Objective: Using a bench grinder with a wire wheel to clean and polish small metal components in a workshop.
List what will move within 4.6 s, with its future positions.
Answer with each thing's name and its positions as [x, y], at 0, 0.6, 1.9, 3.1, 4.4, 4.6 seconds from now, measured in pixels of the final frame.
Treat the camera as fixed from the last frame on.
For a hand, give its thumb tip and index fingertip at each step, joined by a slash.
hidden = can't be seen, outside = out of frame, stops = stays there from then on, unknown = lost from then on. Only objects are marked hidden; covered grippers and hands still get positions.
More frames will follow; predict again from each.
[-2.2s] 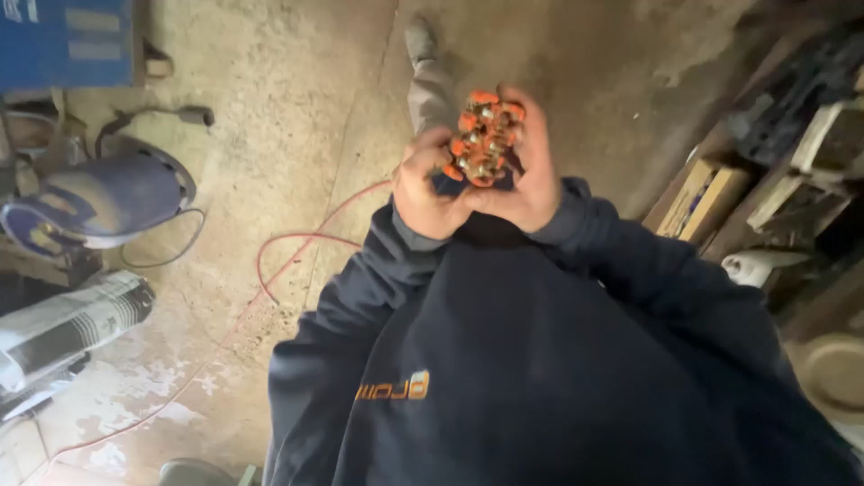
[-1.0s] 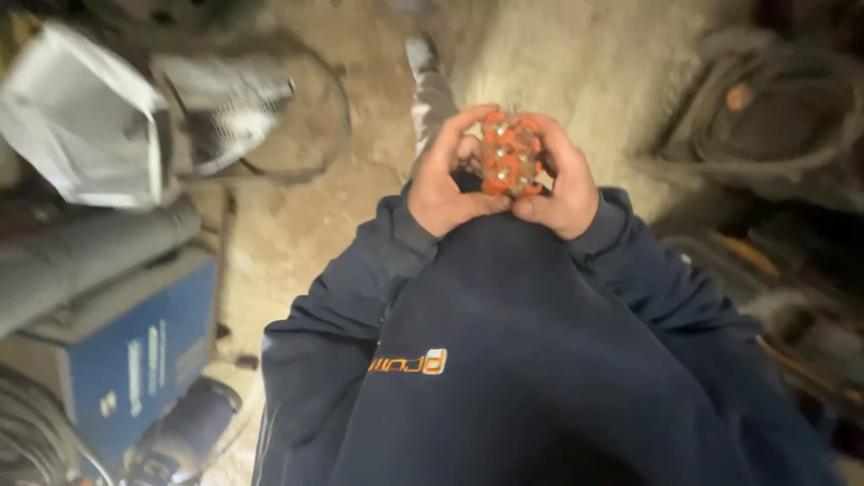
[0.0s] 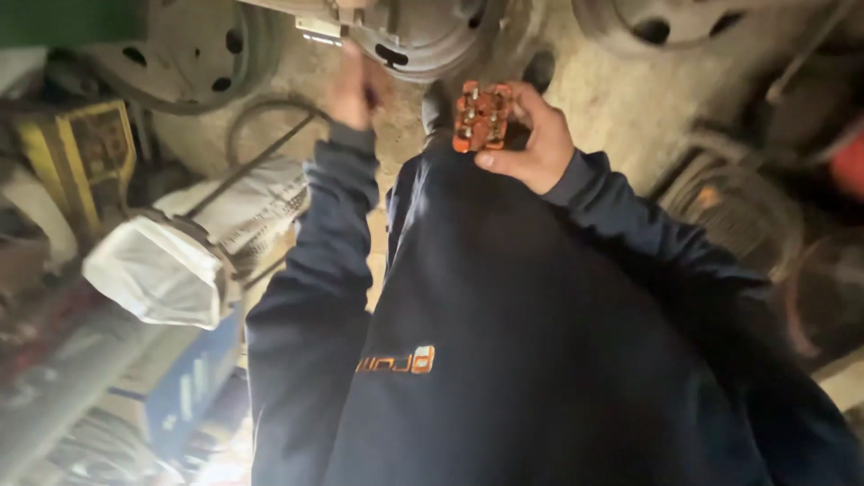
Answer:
orange terminal block with metal studs: [481, 117] [471, 49] [457, 22] [464, 10] [487, 52] [482, 41]
left hand: [343, 48]/[378, 91] [467, 86]/[453, 7] [457, 60]/outside [466, 45]/outside [462, 86]/[449, 33] [455, 70]/[439, 34]
right hand: [482, 164]/[489, 93] [491, 84]/[481, 17] [475, 46]/[454, 3] [491, 17]/outside [487, 96]/[493, 22] [482, 79]/[482, 13]

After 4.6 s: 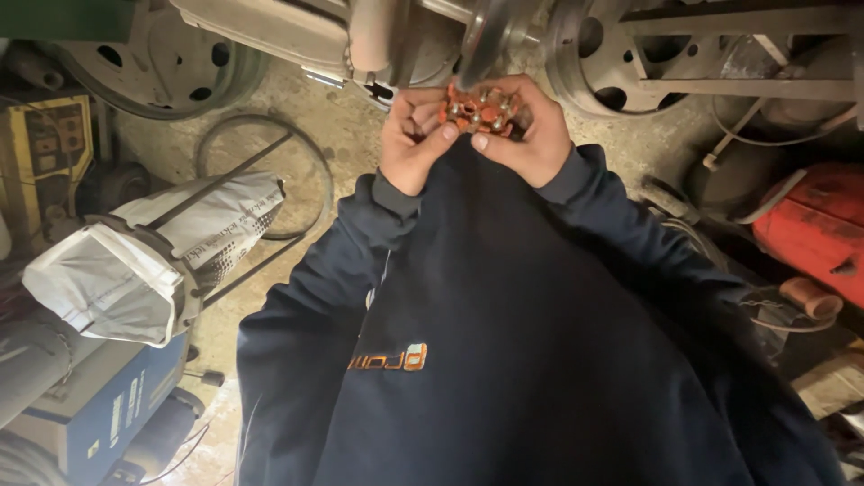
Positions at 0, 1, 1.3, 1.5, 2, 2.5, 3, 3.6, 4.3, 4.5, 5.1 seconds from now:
orange terminal block with metal studs: [481, 112] [474, 91] [480, 87] [479, 87] [477, 97] [486, 96] [475, 101] [463, 95] [466, 101] [459, 106] [445, 93]
left hand: [454, 132]/[443, 100] [450, 109]/[438, 98] [457, 107]/[443, 98] [457, 107]/[443, 91] [467, 115]/[455, 94] [468, 103]/[450, 102] [457, 122]/[445, 93] [443, 110]/[436, 90] [446, 117]/[435, 101] [437, 124]/[428, 102] [425, 104]/[414, 95]
right hand: [478, 143]/[484, 91] [478, 116]/[486, 85] [480, 115]/[487, 81] [477, 114]/[489, 79] [497, 102]/[491, 85] [507, 78]/[481, 93] [484, 111]/[482, 113] [470, 113]/[460, 109] [473, 123]/[475, 137] [463, 132]/[464, 125] [460, 110]/[447, 113]

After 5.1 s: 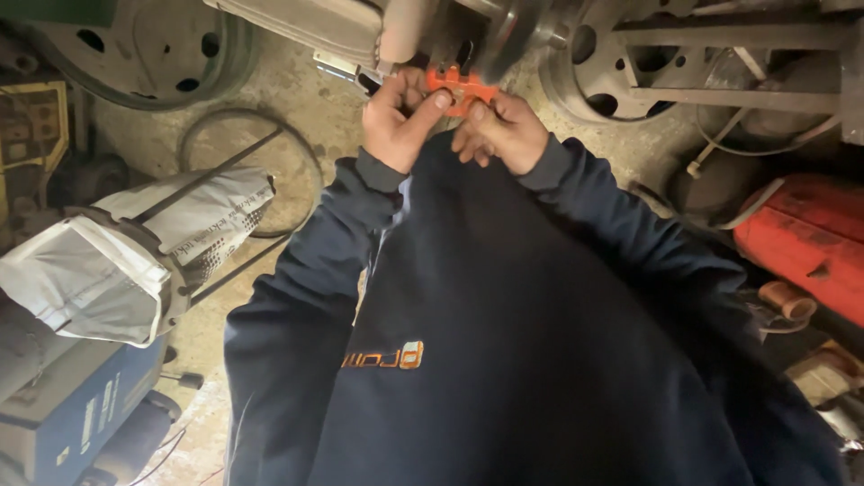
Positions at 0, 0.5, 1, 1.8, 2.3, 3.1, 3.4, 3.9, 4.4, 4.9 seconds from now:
orange terminal block with metal studs: [462, 89] [464, 95] [475, 113] [471, 107] [466, 122] [464, 113] [459, 113] [473, 113] [482, 105] [474, 96]
left hand: [442, 99]/[431, 89] [443, 113]/[429, 86] [460, 139]/[445, 89] [461, 136]/[444, 75] [480, 154]/[441, 107] [454, 152]/[436, 84] [455, 151]/[431, 85] [466, 150]/[446, 86] [467, 140]/[456, 72] [463, 125]/[451, 63]
right hand: [477, 107]/[460, 110] [471, 125]/[466, 116] [469, 150]/[485, 114] [481, 135]/[472, 102] [480, 133]/[470, 106] [477, 143]/[480, 114] [473, 140]/[471, 116] [486, 139]/[483, 114] [491, 129]/[491, 106] [485, 117]/[483, 101]

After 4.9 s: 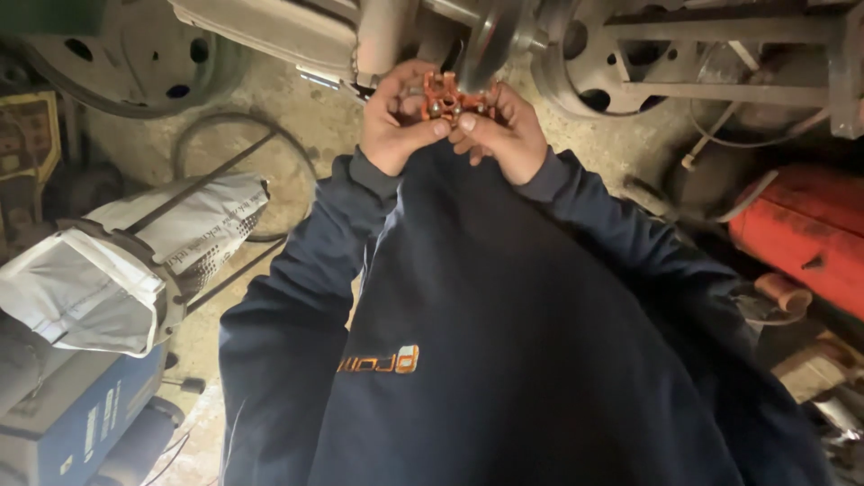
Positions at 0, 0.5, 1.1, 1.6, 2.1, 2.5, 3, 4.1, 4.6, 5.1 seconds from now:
orange terminal block with metal studs: [455, 100] [458, 100] [460, 109] [448, 116] [459, 119] [456, 114] [470, 117] [478, 106] [463, 92] [461, 114]
left hand: [445, 129]/[430, 67] [445, 112]/[432, 66] [446, 133]/[430, 79] [449, 149]/[416, 102] [456, 147]/[421, 110] [442, 133]/[421, 89] [441, 127]/[446, 116] [478, 132]/[472, 85] [464, 110]/[456, 73] [463, 143]/[451, 99]
right hand: [466, 121]/[464, 104] [466, 129]/[459, 94] [468, 141]/[467, 101] [461, 139]/[452, 104] [472, 140]/[471, 122] [464, 148]/[466, 103] [500, 112]/[478, 128] [521, 92]/[489, 105] [503, 79]/[476, 95] [502, 98]/[474, 142]

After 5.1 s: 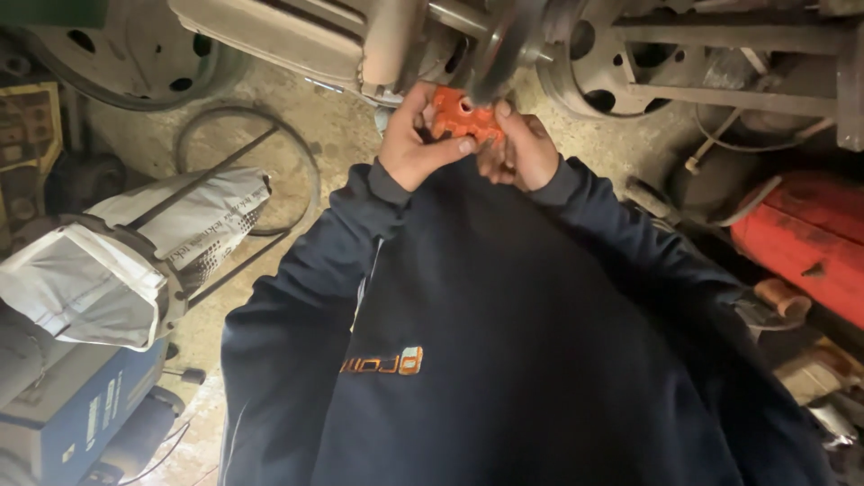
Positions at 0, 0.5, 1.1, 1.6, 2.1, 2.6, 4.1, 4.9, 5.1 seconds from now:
orange terminal block with metal studs: [467, 117] [453, 135] [462, 113] [430, 146] [380, 307] [377, 362] [489, 146] [495, 131] [489, 116]
left hand: [469, 147]/[458, 103] [455, 168]/[439, 107] [472, 143]/[440, 92] [445, 188]/[409, 120] [388, 316]/[352, 288] [394, 375]/[364, 346] [499, 182]/[461, 123] [509, 150]/[484, 103] [503, 145]/[486, 102]
right hand: [510, 102]/[479, 145] [488, 158]/[476, 140] [488, 120]/[475, 105] [455, 168]/[451, 131] [397, 191]/[373, 183] [397, 373]/[363, 351] [497, 161]/[492, 135] [507, 147]/[498, 115] [501, 132]/[497, 108]

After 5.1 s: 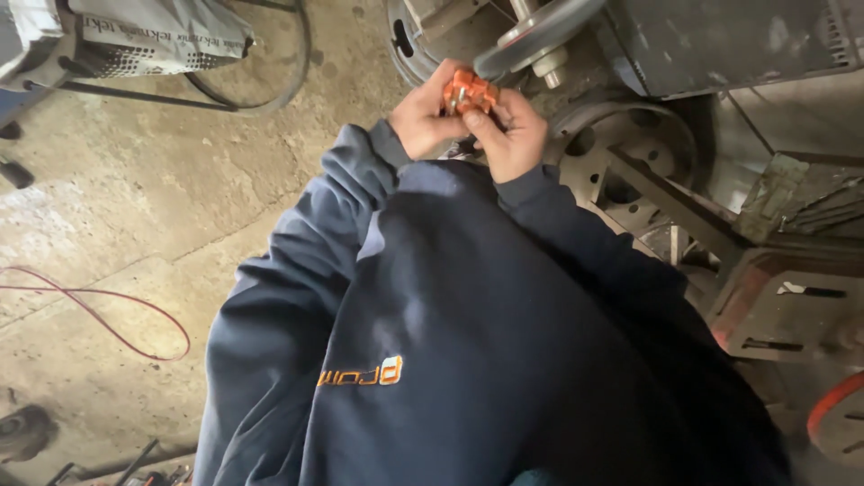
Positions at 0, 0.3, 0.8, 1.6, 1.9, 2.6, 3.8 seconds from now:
orange terminal block with metal studs: [470, 94] [475, 93] [270, 164] outside outside outside outside
left hand: [465, 128]/[475, 79] [459, 128]/[477, 79] [286, 182]/[274, 142] [12, 318]/[1, 302] outside outside outside
right hand: [470, 116]/[481, 96] [471, 122]/[486, 97] [404, 11]/[388, 25] [339, 11]/[345, 20] [126, 172]/[126, 162] outside outside

